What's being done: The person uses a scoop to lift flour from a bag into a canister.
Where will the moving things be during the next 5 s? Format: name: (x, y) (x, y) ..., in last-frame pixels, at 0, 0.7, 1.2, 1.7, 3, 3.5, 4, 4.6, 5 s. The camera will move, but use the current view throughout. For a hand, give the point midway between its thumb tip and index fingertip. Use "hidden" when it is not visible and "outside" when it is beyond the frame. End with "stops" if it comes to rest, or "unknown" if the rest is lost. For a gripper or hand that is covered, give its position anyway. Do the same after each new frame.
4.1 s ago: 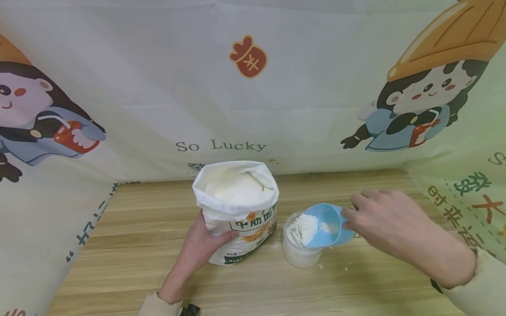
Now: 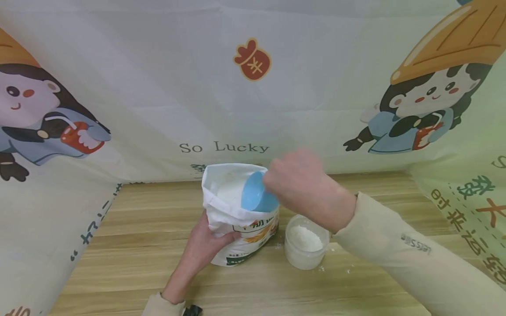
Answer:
blue plastic scoop: (258, 193) (250, 196) (248, 193) (246, 191) (244, 190) (244, 189) stops
right hand: (278, 183) (260, 187) (257, 187) (256, 186) (253, 189) (257, 189) stops

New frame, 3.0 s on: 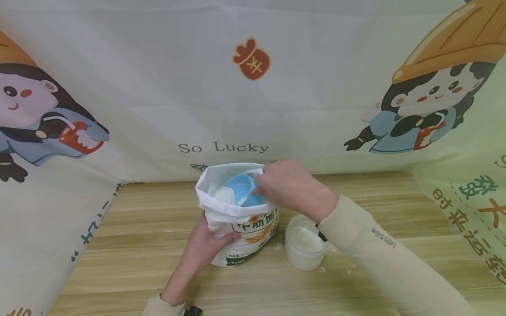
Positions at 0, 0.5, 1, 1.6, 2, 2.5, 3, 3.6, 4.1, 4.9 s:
blue plastic scoop: (244, 190) (244, 189) (244, 188) (242, 186) (242, 187) (247, 187) (251, 186) (255, 183) (260, 181) (276, 179)
right hand: (253, 190) (257, 189) (256, 187) (257, 184) (259, 186) (265, 185) (269, 186) (274, 184) (280, 183) (295, 184)

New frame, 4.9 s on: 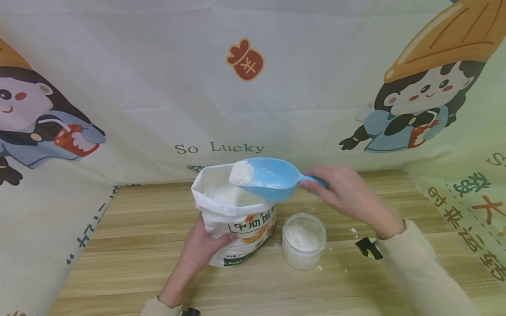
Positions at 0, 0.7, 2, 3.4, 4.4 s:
blue plastic scoop: (272, 179) (291, 188) (335, 212) (341, 225) (336, 225)
right hand: (291, 183) (308, 191) (347, 212) (354, 221) (346, 220)

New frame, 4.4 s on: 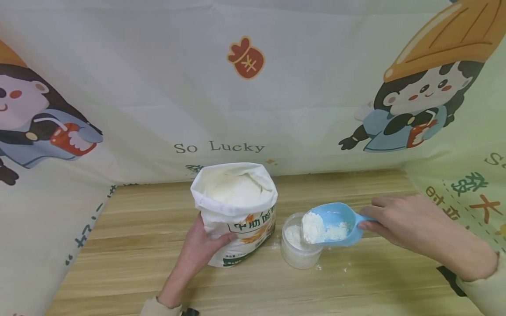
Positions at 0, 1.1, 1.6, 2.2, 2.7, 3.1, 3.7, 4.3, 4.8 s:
blue plastic scoop: (336, 224) (332, 222) (329, 222) (325, 219) (325, 220) (331, 219) (328, 203) (303, 174) (271, 173)
right hand: (346, 219) (342, 219) (336, 217) (338, 213) (336, 215) (342, 213) (352, 202) (325, 182) (294, 179)

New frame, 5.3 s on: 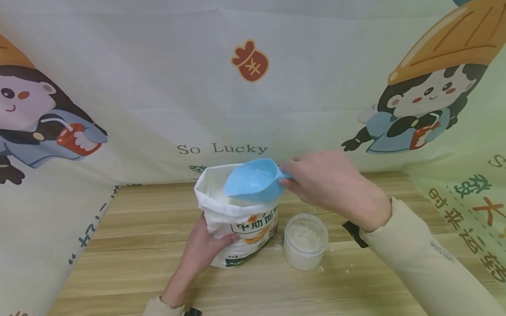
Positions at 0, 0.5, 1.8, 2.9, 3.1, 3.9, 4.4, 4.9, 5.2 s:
blue plastic scoop: (257, 182) (256, 190) (251, 199) (242, 196) (242, 194) (240, 192) stops
right hand: (278, 182) (274, 187) (265, 192) (251, 191) (252, 191) (250, 195) (251, 195) (255, 192) (256, 192)

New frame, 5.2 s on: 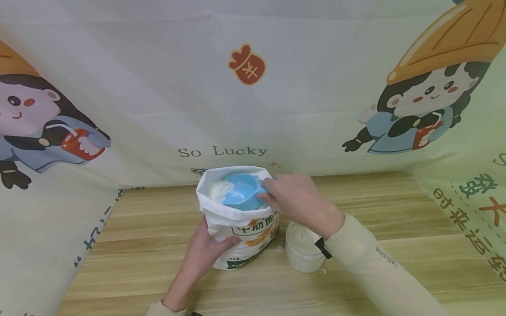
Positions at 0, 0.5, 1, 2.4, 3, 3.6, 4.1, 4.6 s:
blue plastic scoop: (243, 191) (242, 190) (255, 190) (243, 196) (238, 196) (241, 194) stops
right hand: (257, 194) (260, 194) (273, 191) (254, 194) (249, 198) (252, 199) (255, 193) (257, 195)

